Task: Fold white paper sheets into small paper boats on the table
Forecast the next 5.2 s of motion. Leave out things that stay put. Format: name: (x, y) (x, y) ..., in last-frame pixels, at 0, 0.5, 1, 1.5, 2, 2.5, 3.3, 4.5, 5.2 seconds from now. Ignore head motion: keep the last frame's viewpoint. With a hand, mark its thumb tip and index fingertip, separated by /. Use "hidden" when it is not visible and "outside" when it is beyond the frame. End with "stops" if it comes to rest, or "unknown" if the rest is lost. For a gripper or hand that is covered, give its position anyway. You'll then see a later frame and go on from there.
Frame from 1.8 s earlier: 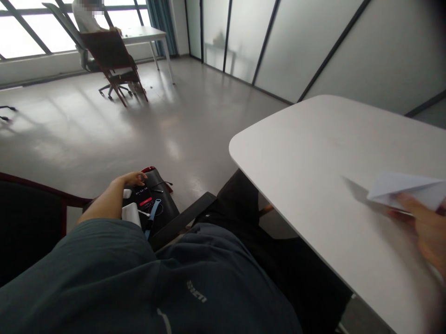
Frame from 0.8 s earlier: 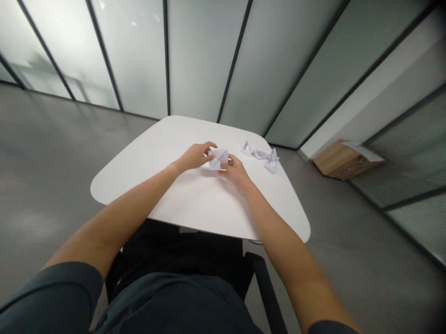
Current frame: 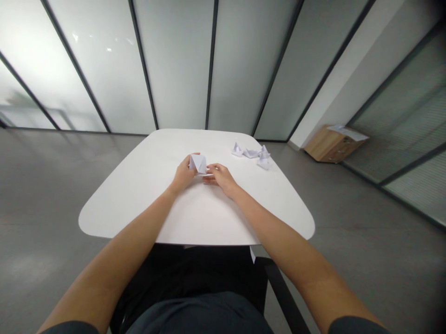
white folded paper sheet: (199, 164) (209, 169) (206, 169) (210, 165) (208, 169) (208, 167) (200, 166) (214, 162) (208, 165)
left hand: (198, 169)/(199, 156) (203, 168)/(207, 164) (201, 171)/(200, 164) (199, 177)/(204, 179) (203, 171)/(199, 161) (202, 166)/(197, 161) (200, 168)/(195, 162) (205, 176)/(207, 164) (208, 175)/(205, 170)
right hand: (208, 166)/(208, 168) (213, 167)/(214, 161) (210, 167)/(209, 162) (215, 165)/(218, 166) (212, 164)/(212, 164) (214, 161)/(215, 162) (209, 159)/(203, 165) (225, 155)/(209, 163) (210, 165)/(209, 164)

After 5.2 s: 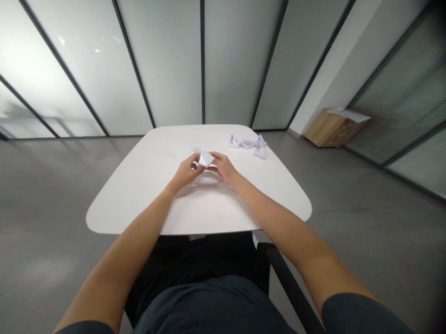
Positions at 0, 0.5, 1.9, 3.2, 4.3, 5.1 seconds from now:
white folded paper sheet: (204, 158) (204, 162) (202, 161) (191, 172) (145, 162) (145, 162)
white folded paper boat: (261, 153) (261, 153) (261, 153) (261, 153) (204, 167) (202, 168)
left hand: (206, 168)/(203, 163) (207, 161)/(200, 162) (189, 146)/(187, 150) (166, 161)/(162, 149) (193, 165)/(196, 162) (199, 167)/(198, 160)
right hand: (206, 158)/(205, 157) (209, 150)/(204, 161) (215, 146)/(219, 158) (235, 150)/(235, 145) (213, 166)/(210, 166) (205, 169)/(201, 164)

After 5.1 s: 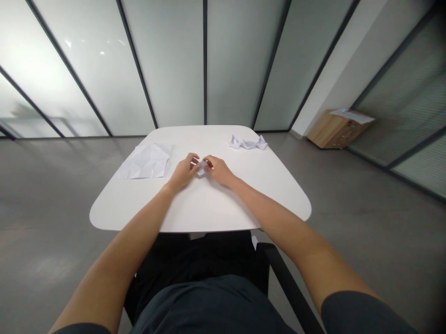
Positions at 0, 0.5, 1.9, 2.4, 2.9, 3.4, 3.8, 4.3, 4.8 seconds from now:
white folded paper boat: (202, 168) (202, 161) (205, 163) (208, 164) (209, 166) (208, 171) (201, 158) (205, 157) (201, 159)
right hand: (206, 169)/(201, 164) (203, 163)/(205, 155) (204, 169)/(204, 158) (209, 163)/(207, 155) (211, 163)/(208, 156) (211, 163)/(207, 159) (207, 153)/(204, 161) (208, 159)/(210, 154) (206, 160)/(207, 153)

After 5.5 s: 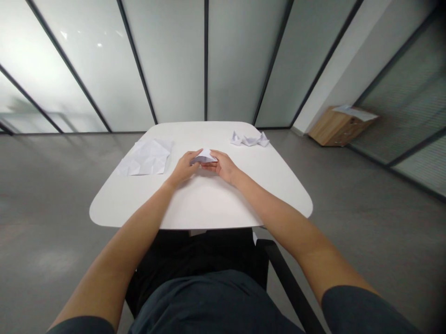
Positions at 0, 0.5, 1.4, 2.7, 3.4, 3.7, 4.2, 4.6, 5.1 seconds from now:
white folded paper boat: (204, 157) (205, 155) (209, 161) (207, 164) (203, 161) (208, 153) (201, 159) (197, 158) (215, 163)
left hand: (198, 163)/(202, 149) (199, 163)/(199, 147) (201, 164)/(201, 150) (200, 163)/(199, 158) (200, 159)/(195, 149) (197, 152)/(196, 146) (201, 160)/(196, 152) (196, 160)/(190, 150) (201, 167)/(210, 158)
right hand: (209, 151)/(206, 153) (209, 150)/(207, 152) (214, 152)/(213, 150) (210, 158)/(208, 152) (207, 155)/(208, 155) (214, 154)/(214, 151) (209, 149)/(201, 155) (209, 149)/(197, 161) (221, 143)/(207, 152)

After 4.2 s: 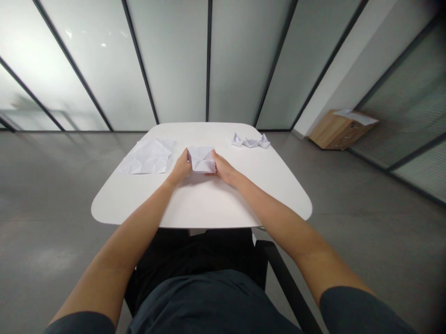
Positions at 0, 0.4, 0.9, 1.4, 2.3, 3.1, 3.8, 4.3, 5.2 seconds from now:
white folded paper boat: (202, 160) (199, 158) (216, 163) (217, 168) (220, 161) (205, 156) (203, 158) (202, 149) (162, 144)
left hand: (202, 160)/(197, 152) (198, 161)/(192, 150) (202, 167)/(211, 159) (207, 169)/(210, 161) (208, 166)/(207, 165) (200, 153)/(199, 157) (186, 146)/(184, 151) (171, 142)/(171, 148) (147, 145)/(147, 139)
right hand: (210, 150)/(202, 156) (210, 150)/(198, 161) (222, 144)/(208, 153) (215, 152)/(209, 151) (220, 146)/(218, 152) (209, 150)/(210, 152) (227, 144)/(228, 152) (235, 144)/(233, 151) (248, 153)/(245, 154)

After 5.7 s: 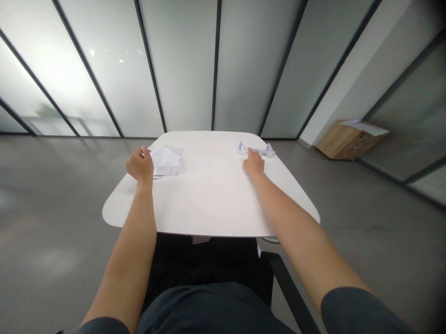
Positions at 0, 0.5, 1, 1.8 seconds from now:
white folded paper boat: (164, 161) (151, 163) stops
white folded paper boat: (242, 149) (238, 151) (213, 165) (209, 174)
left hand: (144, 149)/(148, 152) (173, 173)/(169, 166) (175, 169)/(174, 162) (206, 175)/(205, 177)
right hand: (247, 160)/(248, 150) (245, 155)/(243, 153) (223, 165)/(220, 165) (213, 176)/(209, 169)

